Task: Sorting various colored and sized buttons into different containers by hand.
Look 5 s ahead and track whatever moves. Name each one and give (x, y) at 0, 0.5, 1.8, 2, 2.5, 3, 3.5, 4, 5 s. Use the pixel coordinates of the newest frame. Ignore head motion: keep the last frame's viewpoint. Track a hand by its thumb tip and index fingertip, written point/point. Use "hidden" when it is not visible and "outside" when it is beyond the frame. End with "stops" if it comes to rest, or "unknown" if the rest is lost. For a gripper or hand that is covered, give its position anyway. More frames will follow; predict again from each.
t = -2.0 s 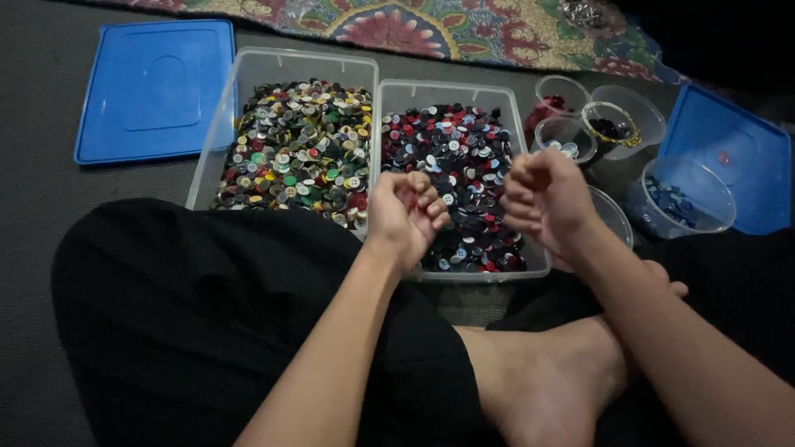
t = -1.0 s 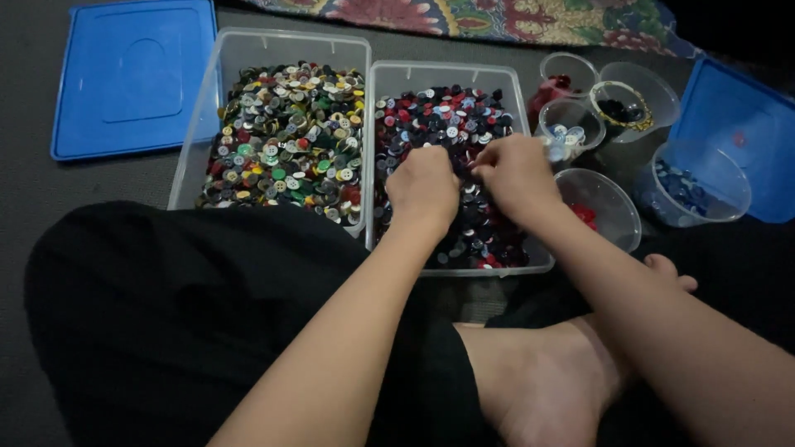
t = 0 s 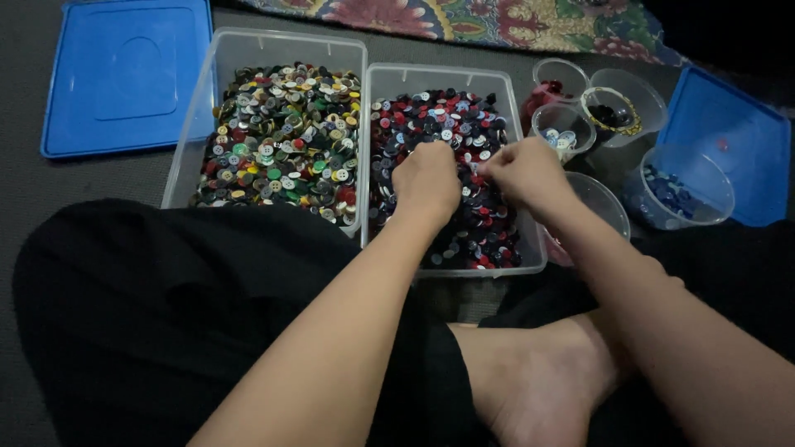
small handful of red buttons: hidden (417, 192) hidden hidden hidden hidden (432, 183) hidden hidden
left hand: (443, 170)/(441, 176) (423, 165)/(421, 186) (452, 179)/(457, 177) (454, 158)/(462, 155) (446, 155)/(449, 160) (466, 155)/(458, 163) (438, 149)/(448, 164) (439, 186)/(445, 181) (472, 181)/(475, 186)
right hand: (487, 171)/(483, 177) (479, 178)/(473, 172) (475, 171)/(471, 166) (467, 172)/(469, 168) (469, 170)/(468, 168) (495, 168)/(493, 172) (511, 154)/(501, 175) (457, 193)/(463, 185) (483, 173)/(479, 179)

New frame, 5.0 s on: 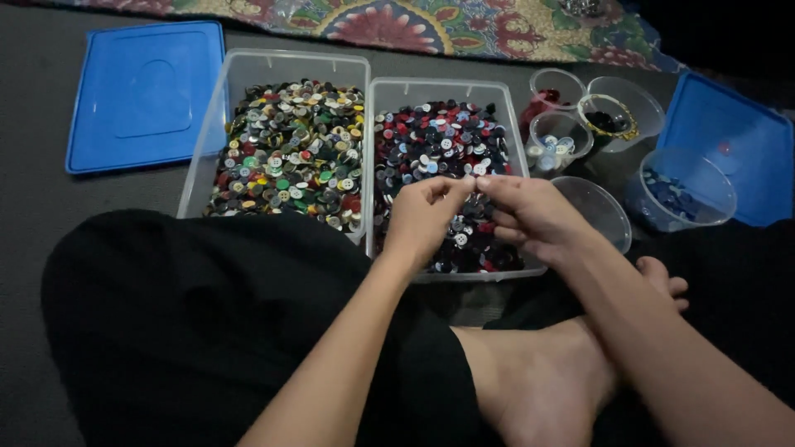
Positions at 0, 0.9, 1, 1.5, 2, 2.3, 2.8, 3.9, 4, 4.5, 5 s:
left hand: (469, 189)/(473, 194) (392, 166)/(403, 187) (395, 165)/(415, 183) (447, 257)/(445, 249) (440, 259)/(448, 254) (440, 265)/(446, 258) (437, 251)/(447, 255) (428, 230)/(434, 228) (426, 234)/(433, 235) (436, 248)/(431, 252) (451, 200)/(464, 206)
right hand: (480, 181)/(477, 187) (527, 151)/(527, 184) (514, 159)/(505, 174) (488, 237)/(489, 229) (511, 225)/(508, 221) (500, 234)/(499, 231) (486, 237)/(488, 236) (543, 163)/(539, 184) (524, 178)/(502, 188) (493, 258)/(497, 263) (492, 268)/(495, 265)

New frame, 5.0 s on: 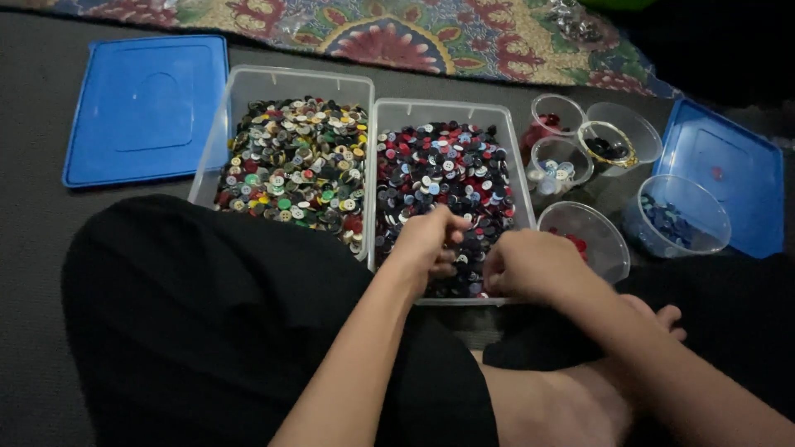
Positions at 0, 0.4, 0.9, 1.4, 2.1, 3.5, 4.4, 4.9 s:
left hand: (454, 220)/(467, 227) (481, 286)/(485, 276) (474, 292)/(480, 281) (488, 238)/(486, 248) (490, 210)/(482, 228) (496, 217)/(494, 223) (461, 220)/(470, 229) (473, 227)/(476, 229)
right hand: (493, 287)/(496, 284) (534, 201)/(544, 229) (557, 195)/(545, 221) (515, 245)/(515, 247) (544, 205)/(519, 192) (531, 192)/(522, 192) (505, 245)/(507, 240) (547, 190)/(545, 208)

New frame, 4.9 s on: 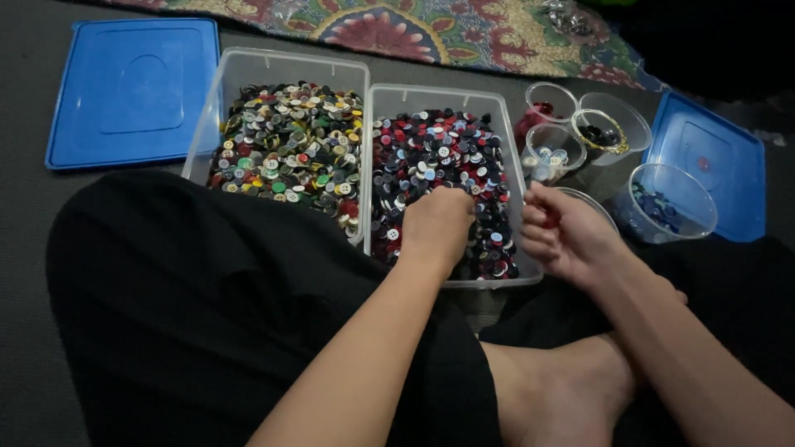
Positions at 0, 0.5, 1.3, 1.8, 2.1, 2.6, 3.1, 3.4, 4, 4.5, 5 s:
small handful of red buttons: (550, 217) hidden hidden hidden hidden hidden hidden (509, 212) hidden hidden hidden
left hand: (463, 218)/(466, 221) (418, 169)/(431, 187) (462, 193)/(467, 202) (394, 166)/(404, 187) (394, 151)/(424, 161) (435, 183)/(439, 176) (439, 172)/(437, 180) (459, 170)/(467, 184) (592, 208)/(602, 211) (464, 184)/(477, 184) (428, 191)/(444, 190)
right hand: (535, 182)/(534, 199) (477, 203)/(477, 197) (586, 175)/(580, 195) (521, 180)/(524, 173) (506, 198)/(508, 205) (511, 183)/(512, 196) (529, 173)/(540, 204) (507, 170)/(479, 187) (595, 208)/(575, 211) (543, 237)/(538, 224) (566, 217)/(566, 217)

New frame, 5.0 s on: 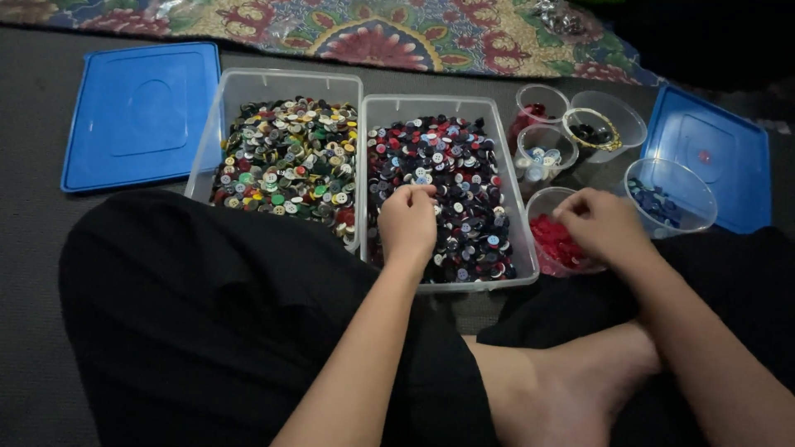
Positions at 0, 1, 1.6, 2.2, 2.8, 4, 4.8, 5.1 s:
left hand: (420, 196)/(437, 195) (436, 201)/(419, 194) (427, 176)/(404, 184) (419, 206)/(427, 209) (424, 218)/(410, 212) (428, 220)/(431, 213) (446, 224)/(433, 213) (440, 210)/(430, 207)
right hand: (563, 216)/(564, 215) (469, 177)/(473, 168) (443, 164)/(446, 189) (482, 177)/(488, 184) (462, 209)/(483, 222) (460, 230)/(456, 212) (484, 192)/(483, 183) (478, 192)/(467, 204)

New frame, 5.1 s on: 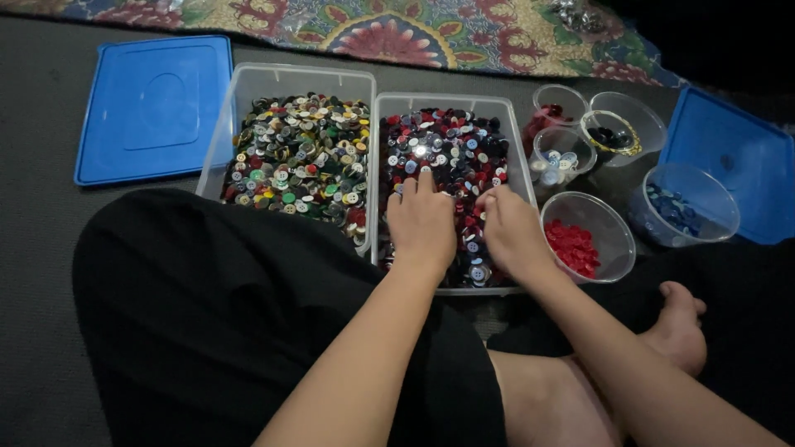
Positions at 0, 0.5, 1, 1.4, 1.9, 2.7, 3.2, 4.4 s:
left hand: (449, 213)/(439, 209) (447, 211)/(440, 212) (452, 199)/(454, 195) (434, 221)/(436, 221) (404, 167)/(422, 176) (435, 188)/(438, 192) (435, 176)/(436, 186) (435, 198)/(435, 204)
right hand: (489, 196)/(477, 208) (472, 213)/(473, 213) (499, 187)/(494, 198) (484, 188)/(484, 205) (460, 220)/(456, 210) (503, 180)/(511, 194) (491, 192)/(476, 193) (501, 185)/(489, 198)

